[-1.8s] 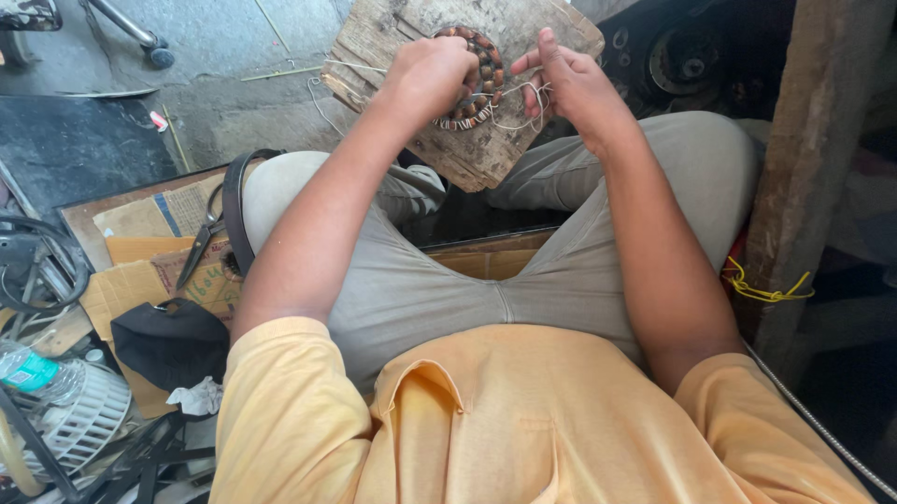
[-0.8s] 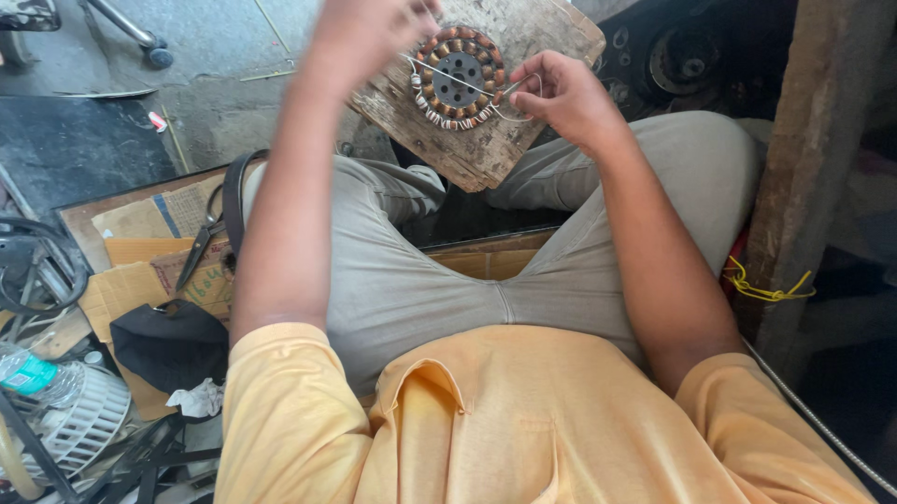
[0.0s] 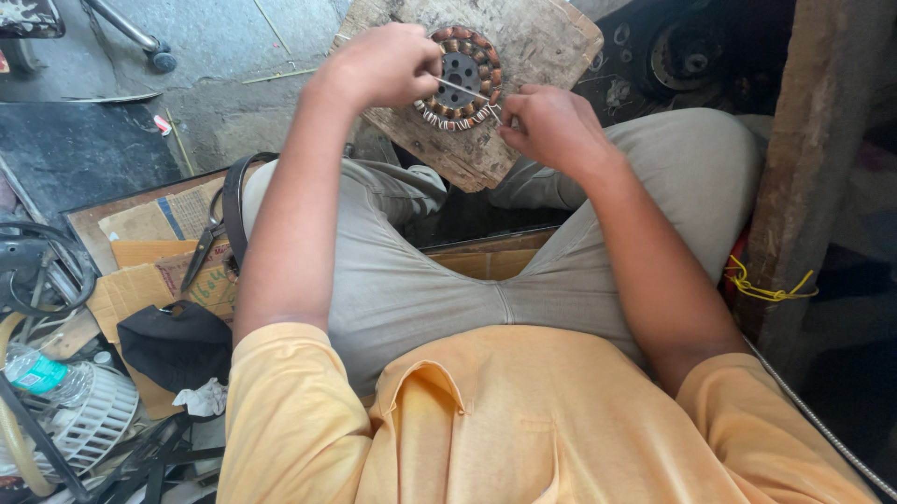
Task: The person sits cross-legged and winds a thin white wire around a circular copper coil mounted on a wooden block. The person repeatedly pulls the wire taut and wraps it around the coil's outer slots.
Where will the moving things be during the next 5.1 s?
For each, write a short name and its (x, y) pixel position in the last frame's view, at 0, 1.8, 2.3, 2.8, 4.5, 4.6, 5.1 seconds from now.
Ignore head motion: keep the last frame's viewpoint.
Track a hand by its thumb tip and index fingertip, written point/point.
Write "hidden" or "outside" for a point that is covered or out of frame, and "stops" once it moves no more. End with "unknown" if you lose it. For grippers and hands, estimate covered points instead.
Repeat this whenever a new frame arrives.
thin white wire: (467, 91) (513, 36) (501, 50) (540, 88) (558, 26) (531, 35) (552, 34)
right hand: (503, 131)/(510, 123) (550, 67)/(538, 76) (536, 86)/(543, 107) (571, 133)/(603, 104) (633, 15)/outside (538, 49)/outside (660, 23)/(674, 28)

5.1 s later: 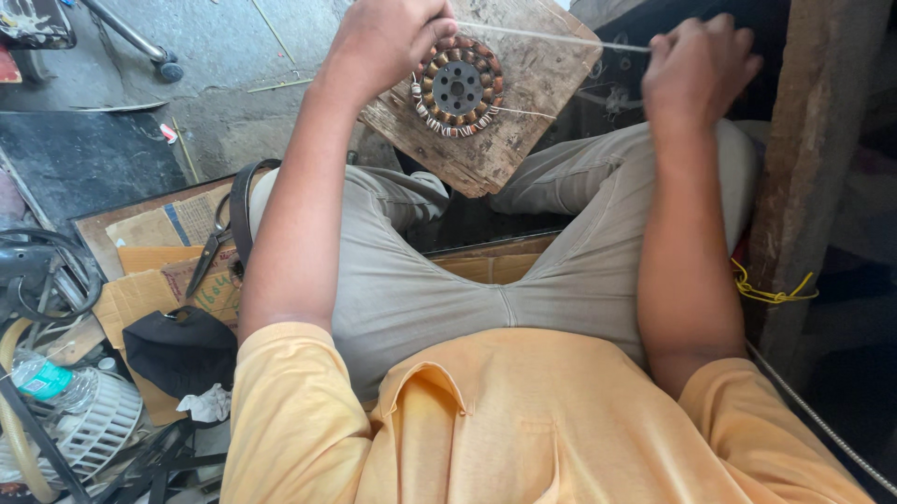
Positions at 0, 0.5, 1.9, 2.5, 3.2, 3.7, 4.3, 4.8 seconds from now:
thin white wire: (554, 38) (546, 39) (504, 82) (508, 80) (512, 108) (507, 107) stops
left hand: (459, 29)/(446, 29) (473, 49)/(454, 48) (488, 73)/(484, 72) (494, 72)/(480, 67) (481, 89)/(471, 80) (472, 92)/(472, 86) stops
right hand: (660, 27)/(675, 32) (627, 23)/(622, 39) (502, 82)/(505, 74) (518, 81)/(521, 75) (532, 99)/(541, 97) (528, 105)/(532, 106) (516, 104)/(523, 105) (513, 105)/(522, 100)

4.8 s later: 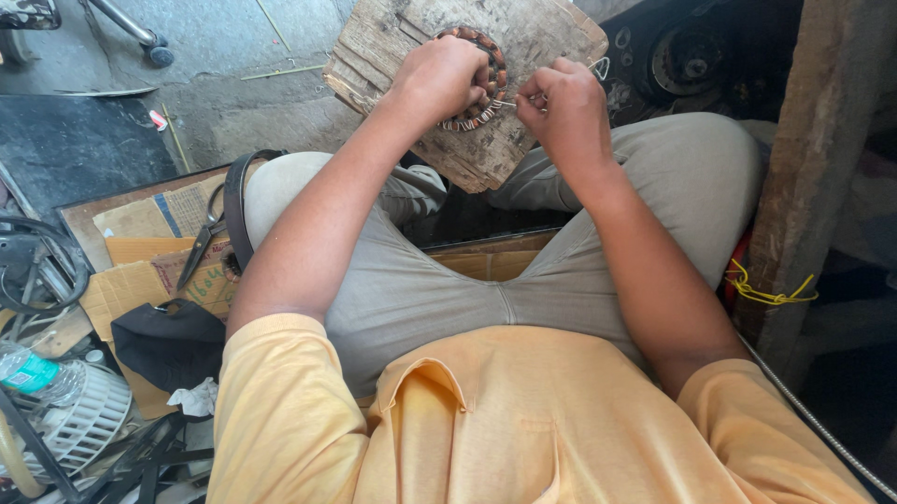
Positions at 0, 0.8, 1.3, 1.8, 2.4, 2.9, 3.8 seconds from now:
thin white wire: (505, 102) (505, 99) (470, 73) (457, 85) (457, 60) (455, 84) (443, 67)
left hand: (476, 93)/(477, 82) (481, 100)/(478, 84) (373, 18)/(364, 32) (441, 49)/(436, 32) (411, 31)/(411, 29) unknown
right hand: (516, 102)/(525, 97) (514, 98)/(521, 93) (518, 102)/(526, 96) (510, 104)/(519, 98) (513, 105)/(523, 102) (513, 100)/(524, 104) (510, 98)/(512, 110)

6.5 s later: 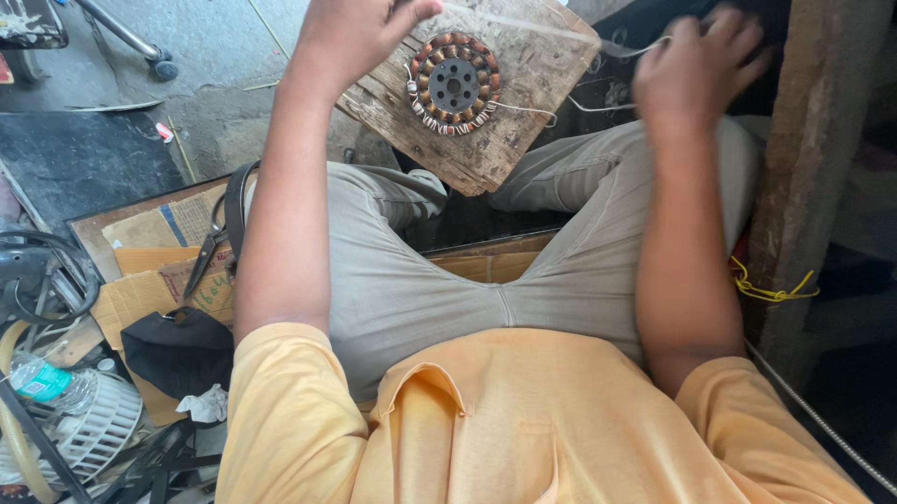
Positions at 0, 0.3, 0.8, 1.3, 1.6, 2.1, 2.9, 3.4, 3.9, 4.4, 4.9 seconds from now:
thin white wire: (540, 31) (499, 71) (569, 33) (542, 59) (559, 58) (529, 71) (500, 82) (506, 84) (507, 107) stops
left hand: (442, 20)/(426, 14) (490, 53)/(470, 47) (480, 67)/(465, 57) (456, 57)/(440, 53) (479, 74)/(470, 65) (466, 70)/(457, 68) (487, 72)/(481, 72) (486, 77)/(483, 76) (494, 85)/(489, 79) (494, 78)/(488, 72) (485, 93)/(484, 79)
right hand: (666, 29)/(692, 11) (509, 79)/(508, 85) (505, 89)/(512, 44) (636, 44)/(645, 38) (490, 74)/(491, 54) (582, 71)/(590, 75) (504, 85)/(501, 71) (517, 83)/(513, 74) (514, 91)/(516, 86) (521, 88)/(527, 86) (526, 101)/(536, 98)

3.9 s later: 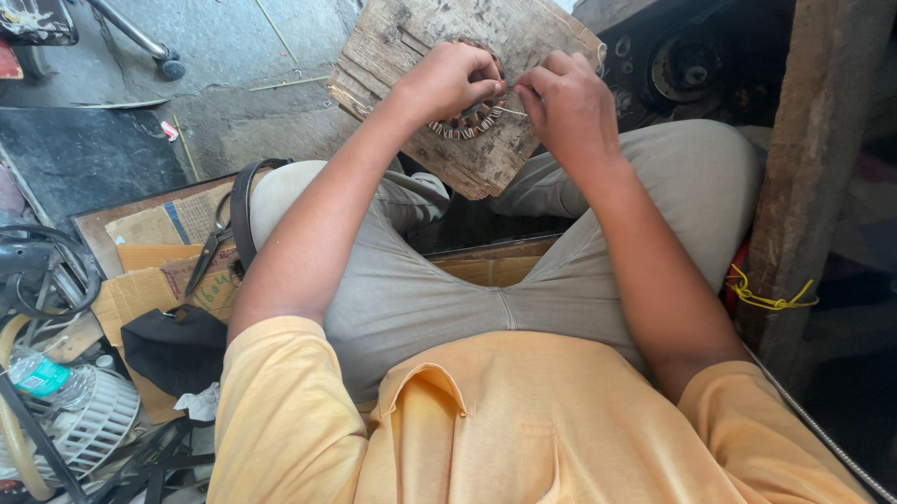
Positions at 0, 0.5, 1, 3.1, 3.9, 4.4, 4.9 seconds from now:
thin white wire: (510, 109) (510, 112) (509, 110) (502, 105) (482, 101) (504, 104) (444, 70)
left hand: (498, 87)/(493, 82) (498, 80)/(492, 75) (489, 96)/(488, 82) (469, 109)/(474, 89) unknown
right hand: (518, 93)/(520, 89) (525, 90)/(531, 89) (530, 104)/(539, 101) (516, 100)/(528, 100) (543, 76)/(549, 103) (536, 81)/(542, 104) (517, 107)/(518, 99)

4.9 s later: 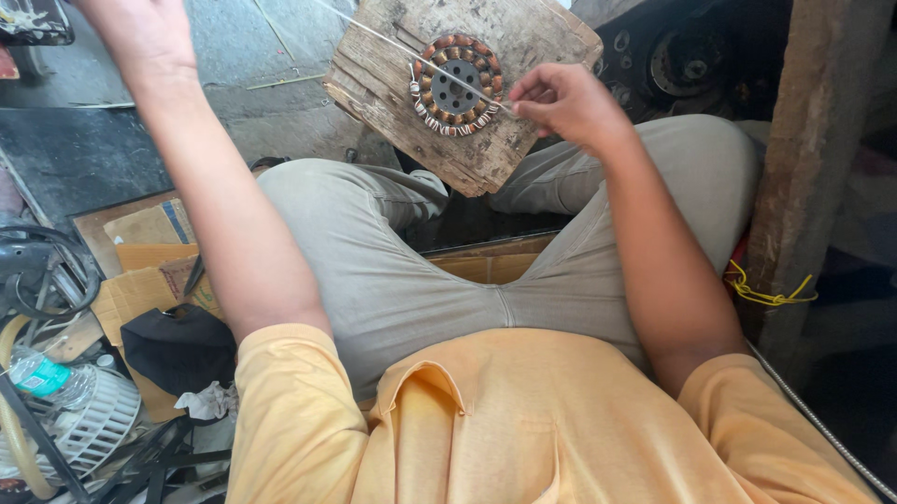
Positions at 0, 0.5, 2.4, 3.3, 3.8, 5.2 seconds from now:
thin white wire: (442, 70) (407, 76) (519, 95) (503, 81) (502, 54) (546, 66)
right hand: (514, 106)/(516, 98) (502, 106)/(505, 95) (601, 63)/(614, 25) (514, 77)/(506, 77) (512, 79)/(530, 35) (491, 107)/(499, 102)

